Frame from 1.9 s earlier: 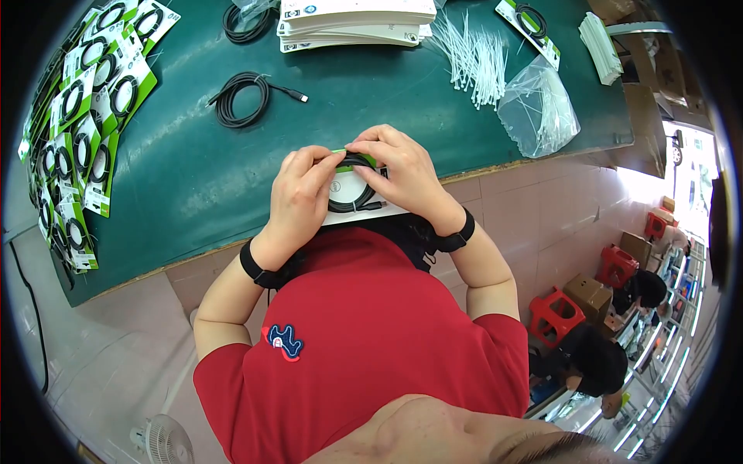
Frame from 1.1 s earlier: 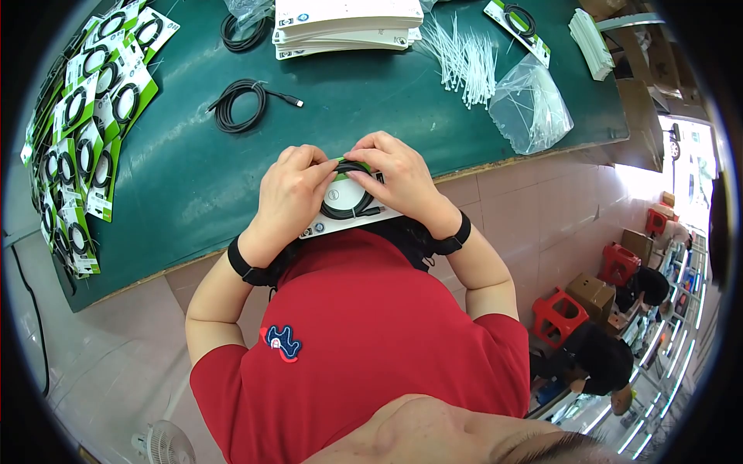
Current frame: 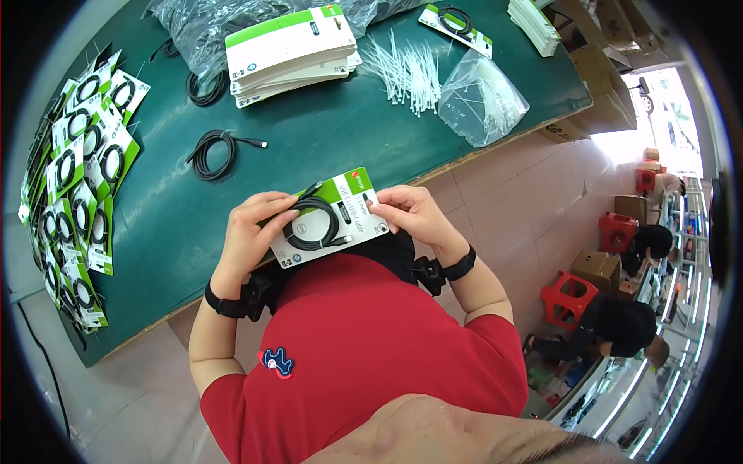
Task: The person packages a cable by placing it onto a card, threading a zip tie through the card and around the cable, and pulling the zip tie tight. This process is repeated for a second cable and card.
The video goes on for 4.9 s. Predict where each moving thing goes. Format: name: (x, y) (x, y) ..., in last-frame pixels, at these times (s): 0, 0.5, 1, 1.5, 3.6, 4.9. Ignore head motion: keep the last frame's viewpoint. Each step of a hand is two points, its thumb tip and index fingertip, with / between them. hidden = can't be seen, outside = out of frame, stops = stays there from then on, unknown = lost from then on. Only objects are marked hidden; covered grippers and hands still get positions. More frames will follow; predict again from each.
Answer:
green and white packaging card: (329, 218) (301, 202) (299, 206) (296, 216) (298, 230) (297, 229)
coiled black USB cable: (311, 223) (286, 214) (290, 217) (292, 227) hidden hidden
white zip tie: hidden hidden hidden (416, 86) hidden (289, 221)
left hand: (288, 214)/(292, 200) (266, 218)/(269, 202) (269, 229)/(271, 215) (273, 233)/(275, 224) (285, 263)/(288, 256) (282, 258)/(282, 254)
right hand: (374, 207)/(366, 206) (413, 127)/(405, 122) (427, 97)/(429, 100) (421, 82)/(423, 79) unknown

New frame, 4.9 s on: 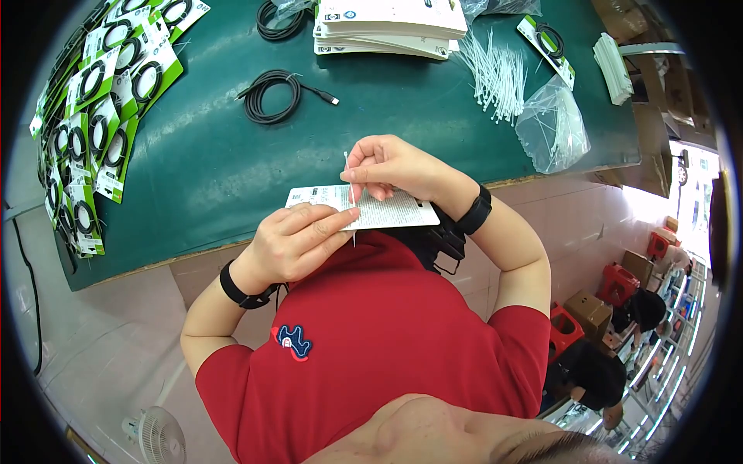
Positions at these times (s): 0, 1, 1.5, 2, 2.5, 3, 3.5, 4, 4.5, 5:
green and white packaging card: (362, 209) (348, 149) (356, 163) (367, 218) (363, 212) (362, 211) (361, 213) (386, 191) (401, 181) (394, 176)
coiled black USB cable: hidden hidden hidden (367, 212) (365, 212) (364, 212) (363, 213) (364, 202) (375, 197) (373, 189)
white zip tie: (351, 195) (344, 171) (353, 185) (360, 178) (355, 178) (353, 181) (350, 183) (339, 169) (351, 163) (349, 160)
left hand: (336, 235)/(339, 233) (321, 195)/(335, 178) (331, 193)/(342, 177) (351, 191)/(354, 176) unknown
right hand: (344, 174)/(349, 173) (374, 229)/(370, 224) (365, 224)/(358, 220) (369, 184)/(369, 178) (365, 182)/(369, 177) (363, 187)/(366, 183) (365, 194)/(366, 191) (425, 145)/(416, 133) (400, 183)/(386, 141) (383, 172)/(375, 143)

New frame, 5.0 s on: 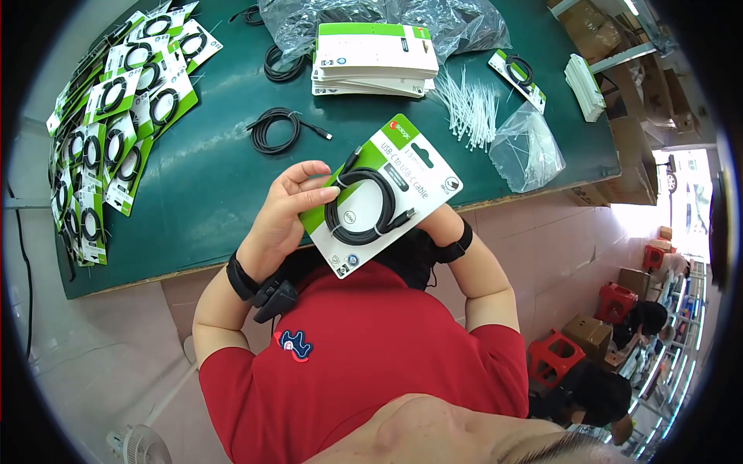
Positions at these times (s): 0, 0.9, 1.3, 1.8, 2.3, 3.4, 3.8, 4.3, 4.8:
green and white packaging card: (377, 195) (350, 186) (352, 184) (349, 187) stops
coiled black USB cable: (360, 206) (346, 187) stops
white zip tie: (340, 183) hidden hidden (313, 177) (314, 175) hidden hidden hidden hidden
left hand: (329, 192)/(328, 167) (331, 208)/(329, 184) (337, 221)/(339, 205) (334, 220)/(332, 208) (336, 219)/(332, 204) (341, 223)/(342, 205) (337, 220)/(343, 208) stops
right hand: (369, 194)/(362, 168) (355, 218)/(352, 205) (353, 220)/(352, 207) (357, 184)/(357, 168) (348, 174)/(345, 168) (363, 215)/(357, 206) stops

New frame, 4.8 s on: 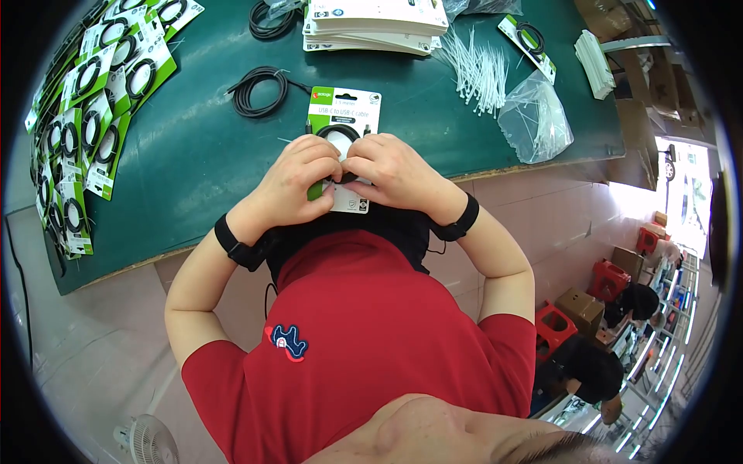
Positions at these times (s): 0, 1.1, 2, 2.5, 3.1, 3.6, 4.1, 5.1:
green and white packaging card: (341, 147) (337, 150) (326, 152) (318, 160) (313, 201) (342, 252) (368, 277) (367, 268)
coiled black USB cable: (339, 153) (333, 157) (323, 167) (326, 188) (318, 210) hidden hidden hidden
white zip tie: hidden hidden (292, 171) (295, 192) (292, 168) (300, 201) (327, 260) (321, 254)
white zip tie: hidden hidden hidden hidden (481, 73) (458, 110) (392, 165) (383, 159)
left hand: (328, 187)/(335, 177) (319, 149)/(322, 132) (319, 189)/(324, 170) (325, 214)/(329, 190) (329, 223)/(333, 192) (346, 238)/(356, 219) (355, 261)/(372, 246) (356, 251)/(374, 240)
right hand: (355, 186)/(353, 172) (352, 167)/(346, 152) (392, 176)/(387, 168) (480, 87)/(476, 86) (482, 80)/(483, 74) (483, 85)/(485, 85) (401, 130)/(409, 128) (376, 162)/(377, 162)

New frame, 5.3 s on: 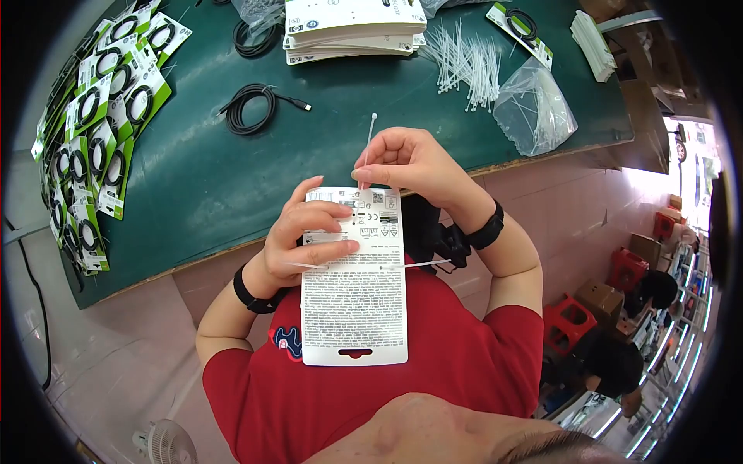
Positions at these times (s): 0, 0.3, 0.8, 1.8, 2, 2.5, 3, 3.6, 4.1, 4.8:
green and white packaging card: (354, 276) (355, 278) (355, 278) (348, 277) (350, 278) (350, 274) (349, 263) (346, 262) (350, 259) (362, 269)
white zip tie: (310, 266) (311, 268) (310, 265) (312, 261) (315, 261) (314, 255) (308, 237) (314, 245) (313, 245) (319, 232)
white zip tie: (366, 158) (365, 161) (363, 164) (360, 169) (359, 172) (356, 167) (366, 160) (366, 157) (361, 160) (341, 164)
left hand: (347, 263)/(358, 250) (347, 263)/(359, 252) (343, 257)/(359, 247) (354, 268)/(352, 251) (351, 268)/(348, 254) (350, 263)/(347, 247) (347, 251)/(344, 235) (348, 247)/(337, 237) (342, 240)/(341, 224) (340, 235)/(349, 220)
right hand: (359, 174)/(360, 169) (359, 175)/(360, 168) (357, 186)/(359, 179) (354, 193)/(358, 185) (353, 196)/(358, 187) (351, 201)/(354, 193) (350, 192)/(351, 189) (347, 192)/(348, 193) (347, 196)/(352, 195) (348, 190)/(343, 188)

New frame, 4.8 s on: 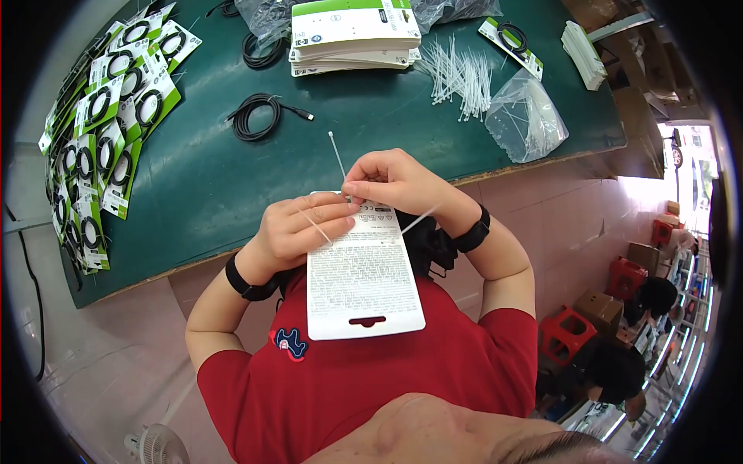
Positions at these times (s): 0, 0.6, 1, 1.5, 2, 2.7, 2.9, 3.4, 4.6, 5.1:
green and white packaging card: (360, 264) (306, 128) (272, 112) (297, 124) (308, 132) (307, 131) (315, 134) (282, 110) (297, 100) (358, 189)
coiled black USB cable: hidden (315, 146) (276, 124) (295, 131) (307, 138) (307, 138) (313, 141) (297, 126) (308, 121) hidden
white zip tie: (319, 229) (285, 160) (247, 143) (267, 148) (278, 153) (279, 154) (287, 158) (274, 150) (281, 139) (298, 181)
white zip tie: (341, 167) (325, 169) (291, 155) (309, 162) (318, 169) (323, 168) (328, 169) (316, 152) (320, 154) hidden
left hand: (340, 233)/(348, 217) (309, 160)/(309, 147) (273, 136)/(281, 124) (285, 142)/(296, 138) (298, 148)/(310, 147) (301, 151)/(312, 152) (305, 153)/(316, 154) (299, 145)/(300, 142) (300, 143)/(302, 134) (306, 180)/(312, 161)
right hand: (347, 191)/(343, 190) (344, 166)/(341, 158) (358, 159)/(357, 149) (342, 184)/(333, 175) (349, 187)/(339, 172) (350, 184)/(344, 161) (350, 183)/(345, 158) (361, 135)/(359, 120) (341, 161)/(344, 158) (353, 162)/(329, 158)

